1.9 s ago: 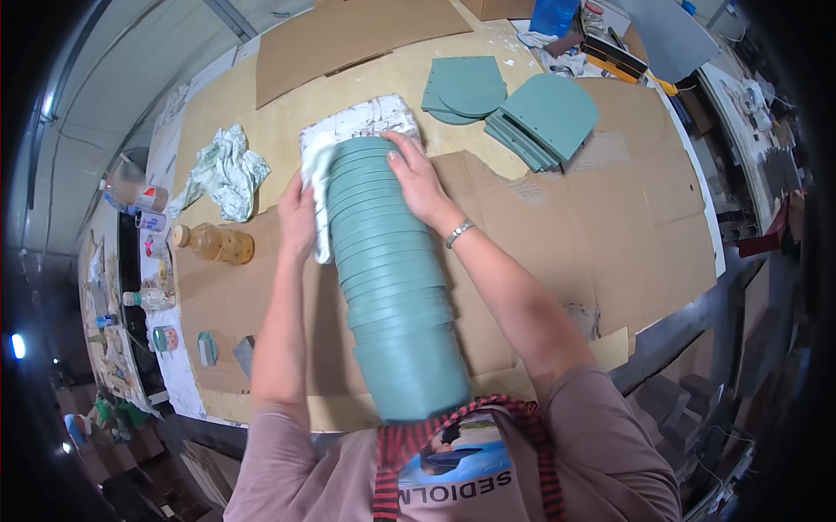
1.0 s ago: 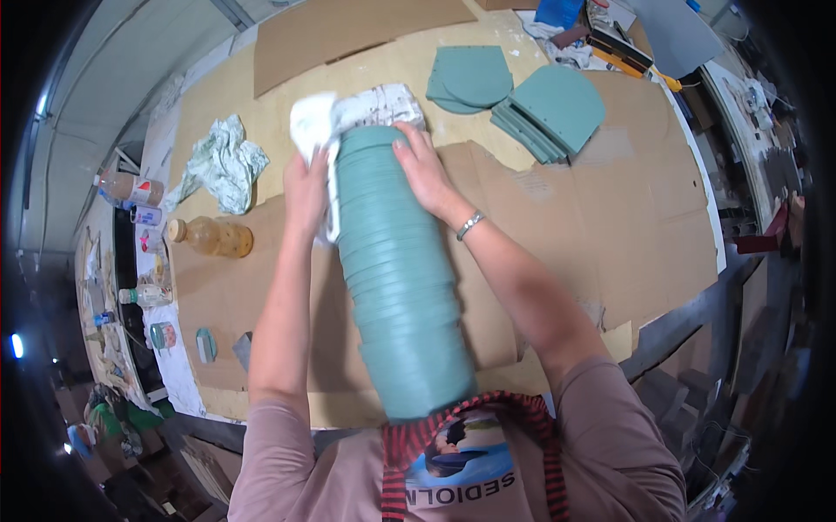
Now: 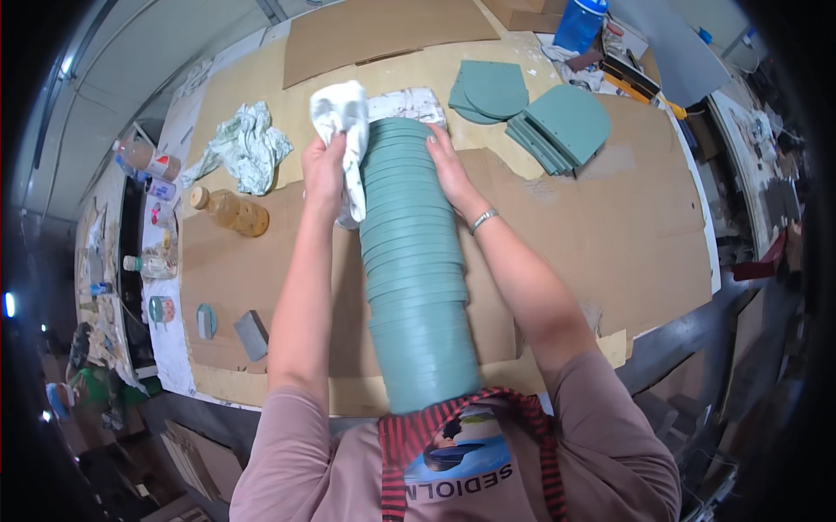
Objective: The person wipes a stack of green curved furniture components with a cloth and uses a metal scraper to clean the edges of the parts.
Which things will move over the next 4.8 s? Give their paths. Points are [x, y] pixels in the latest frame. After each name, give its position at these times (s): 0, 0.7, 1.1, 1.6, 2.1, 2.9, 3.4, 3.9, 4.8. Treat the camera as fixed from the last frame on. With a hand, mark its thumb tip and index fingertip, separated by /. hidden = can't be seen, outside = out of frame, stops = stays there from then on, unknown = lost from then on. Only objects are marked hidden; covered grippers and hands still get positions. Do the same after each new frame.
white cloth: [345, 130] [373, 151] [389, 129] [331, 167] [323, 258] [289, 313] [274, 294] [291, 279] [262, 279]
plastic bottle of amber liquid: [234, 211] [234, 211] [234, 211] [234, 211] [234, 211] [234, 211] [234, 211] [234, 211] [262, 234]
left hand: [339, 131]/[352, 130] [361, 158]/[370, 133] [397, 142]/[409, 119] [327, 171]/[334, 159] [270, 260]/[292, 226] [248, 283]/[260, 268] [234, 293]/[240, 287] [279, 285]/[283, 261] [236, 279]/[232, 250]
right hand: [425, 137]/[419, 123] [424, 138]/[430, 123] [436, 143]/[441, 121] [425, 140]/[434, 122] [344, 217]/[350, 224] [273, 305]/[298, 273] [294, 264]/[301, 260] [275, 221]/[278, 230] [277, 235]/[257, 209]

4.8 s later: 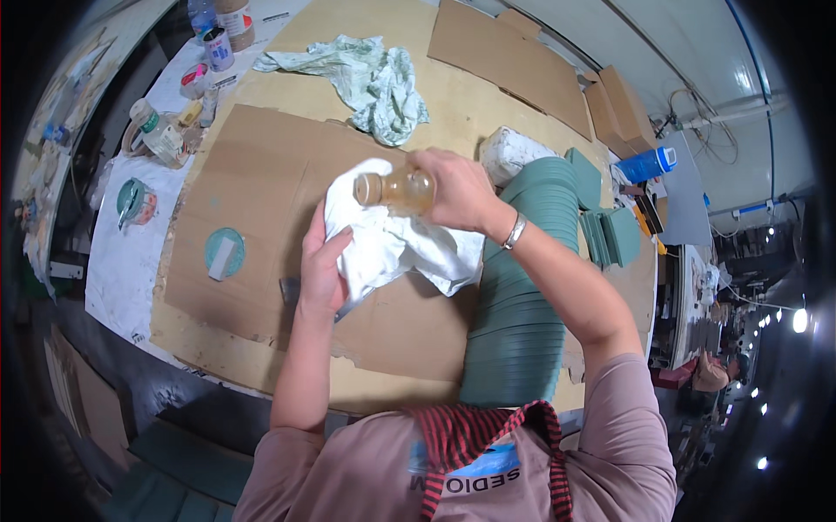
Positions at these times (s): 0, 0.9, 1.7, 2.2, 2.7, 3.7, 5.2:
white cloth: [389, 243] [405, 251] [380, 258] [427, 287] [526, 321] [508, 316] [487, 301]
plastic bottle of amber liquid: [402, 191] [478, 187] [433, 168] [418, 170] stops
left hand: [350, 226]/[348, 184] [354, 226]/[368, 206] [317, 241]/[336, 220] [375, 302]/[388, 272] [505, 374]/[531, 363] [510, 347]/[523, 333] [480, 350]/[498, 341]
right hand: [424, 203]/[414, 163] [474, 188]/[464, 174] [423, 185]/[429, 151] [500, 263]/[527, 187] [500, 399]/[538, 344] [501, 393]/[539, 341] [520, 374]/[556, 320]

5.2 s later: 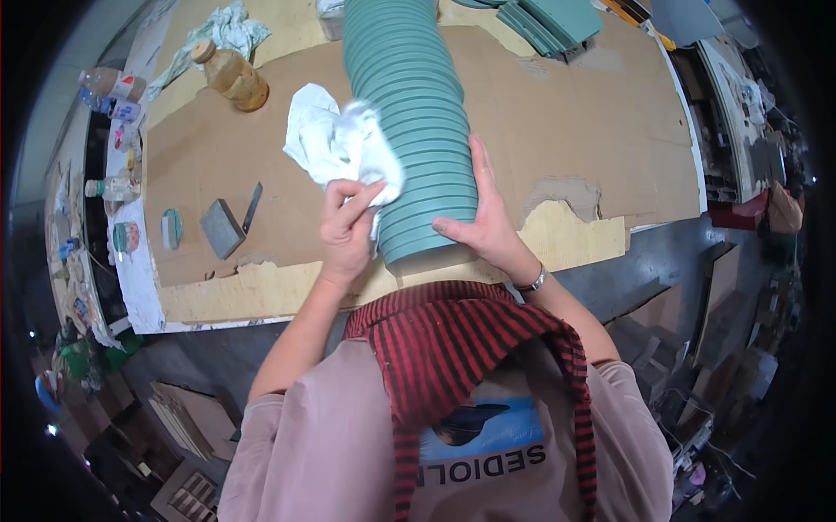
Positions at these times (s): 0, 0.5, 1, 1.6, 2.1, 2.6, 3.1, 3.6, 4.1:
white cloth: [342, 146] [325, 153] [329, 152] [334, 168] [345, 163] [337, 161] [332, 170] [351, 172] [350, 178]
left hand: [374, 205]/[382, 185] [358, 202]/[362, 181] [375, 199]/[375, 175] [390, 244]/[398, 225] [404, 219]/[418, 200] [372, 223]/[386, 212] [368, 252]/[382, 239] [387, 259]/[404, 247] [390, 257]/[408, 245]
right hand: [434, 220]/[476, 133] [436, 223]/[480, 135] [425, 251]/[466, 142] [429, 259]/[472, 145] [425, 253]/[463, 143] [422, 252]/[461, 143] [420, 256]/[463, 145] [435, 257]/[485, 166] unknown

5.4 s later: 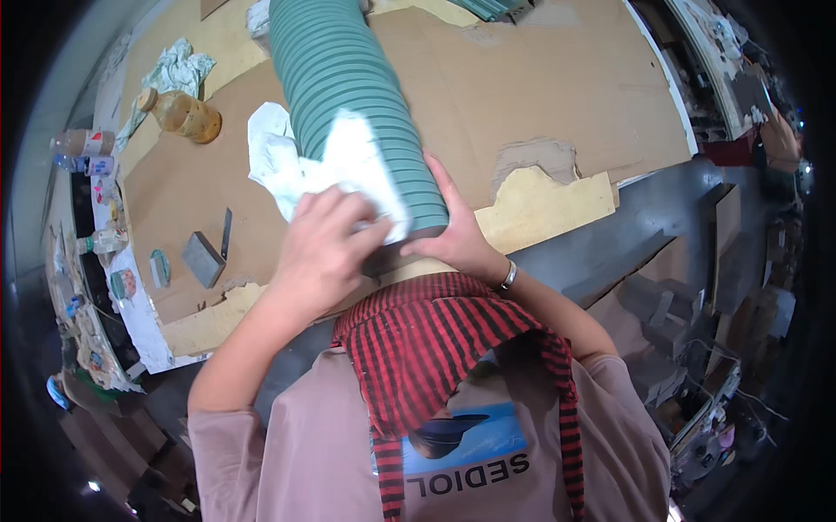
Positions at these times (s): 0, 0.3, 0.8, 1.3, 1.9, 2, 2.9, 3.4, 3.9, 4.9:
white cloth: [327, 167] [332, 181] [355, 184] [284, 194] [291, 193] [290, 197] [268, 209] [232, 199] [232, 185] [221, 167]
left hand: [362, 245]/[382, 226] [405, 241]/[425, 220] [378, 259]/[391, 241] [321, 264]/[322, 235] [353, 266]/[346, 240] [358, 264]/[353, 241] [241, 223]/[261, 192] [218, 223]/[209, 217] [223, 203]/[220, 177] [195, 208]/[177, 202]
right hand: [401, 249]/[424, 154] [402, 246]/[422, 158] [392, 247]/[417, 163] [402, 253]/[428, 160] [420, 246]/[436, 165] [418, 247]/[437, 165] [316, 237]/[312, 198] [249, 124]/[256, 129] [238, 99]/[232, 101] [200, 100]/[204, 104]

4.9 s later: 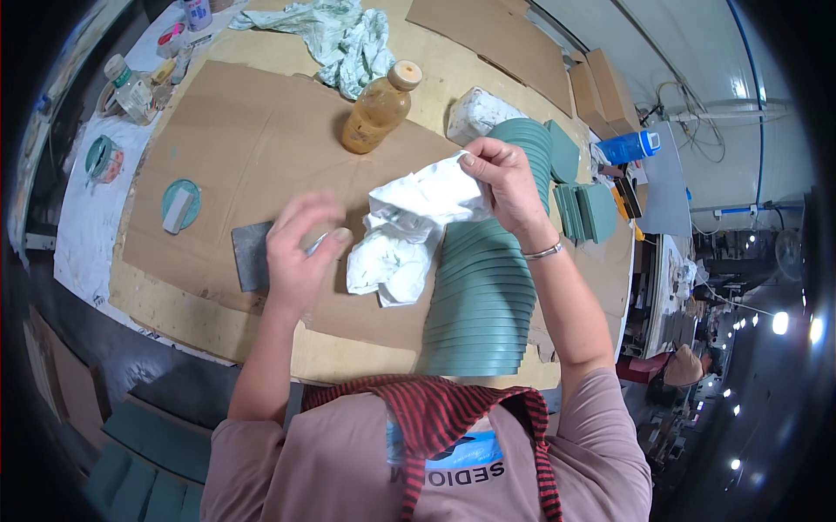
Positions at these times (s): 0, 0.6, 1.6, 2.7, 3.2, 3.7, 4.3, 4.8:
white cloth: [411, 222] [378, 234] hidden [386, 260] [404, 271] [407, 278] [401, 284] [430, 298]
plastic bottle of amber liquid: [379, 110] [376, 107] [429, 148] [443, 144] stops
right hand: [456, 156]/[453, 161] [360, 130]/[378, 83] [440, 151]/[426, 134] [447, 208]/[474, 136] [469, 374]/[529, 311] stops

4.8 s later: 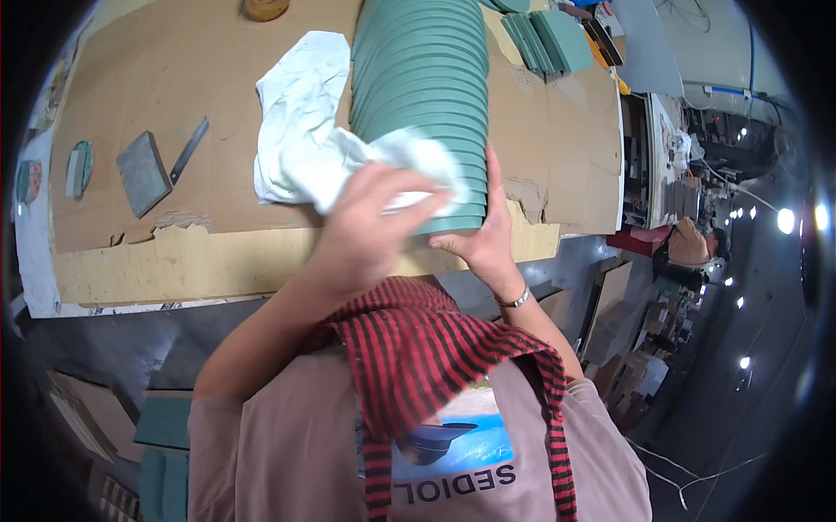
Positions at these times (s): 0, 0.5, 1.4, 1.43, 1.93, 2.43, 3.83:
white cloth: [327, 141] [373, 115] [334, 78] [339, 71] [343, 84] [347, 86] [344, 77]
left hand: [395, 213]/[428, 190] [429, 220]/[466, 195] [333, 140]/[372, 115] [357, 130]/[401, 104] [399, 155]/[433, 142] [418, 139]/[450, 125] [389, 137]/[426, 125]
right hand: [425, 242]/[489, 145] [413, 239]/[479, 146] [421, 234]/[479, 144] [428, 233]/[481, 142] [424, 184]/[483, 110] [422, 182]/[482, 108] [423, 174]/[477, 105]

